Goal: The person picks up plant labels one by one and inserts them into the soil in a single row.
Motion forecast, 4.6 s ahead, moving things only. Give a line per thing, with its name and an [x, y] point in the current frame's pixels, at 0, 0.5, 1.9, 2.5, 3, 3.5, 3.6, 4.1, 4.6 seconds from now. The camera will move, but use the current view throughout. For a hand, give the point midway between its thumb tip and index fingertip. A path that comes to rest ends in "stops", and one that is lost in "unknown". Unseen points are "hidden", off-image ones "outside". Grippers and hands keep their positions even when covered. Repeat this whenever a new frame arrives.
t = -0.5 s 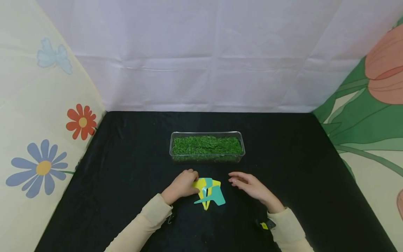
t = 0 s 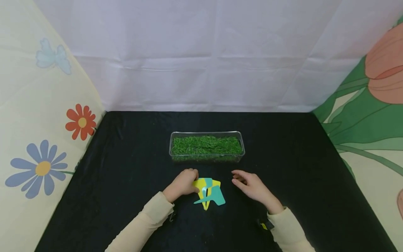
yellow T-shaped plant label: [200, 186] [200, 186] [196, 175] [193, 169] [191, 163] [186, 150] [184, 145] [182, 140] [180, 139]
left hand: [207, 187] [207, 187] [203, 174] [202, 168] [200, 161] [193, 149] [192, 146] [189, 140] [187, 138]
right hand: [240, 177] [233, 185] [230, 184] [233, 187] [234, 187] stops

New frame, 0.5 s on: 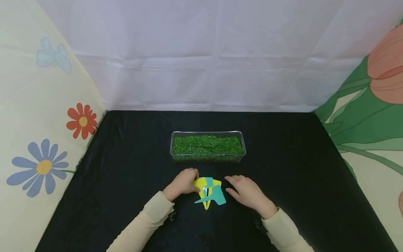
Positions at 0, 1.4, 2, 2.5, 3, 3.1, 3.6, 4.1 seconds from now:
yellow T-shaped plant label: [201, 185] [197, 175] [194, 169] [192, 163] [187, 149] [185, 145] [183, 139] [181, 138]
left hand: [208, 187] [204, 174] [203, 168] [201, 161] [194, 149] [192, 145] [189, 139] [188, 137]

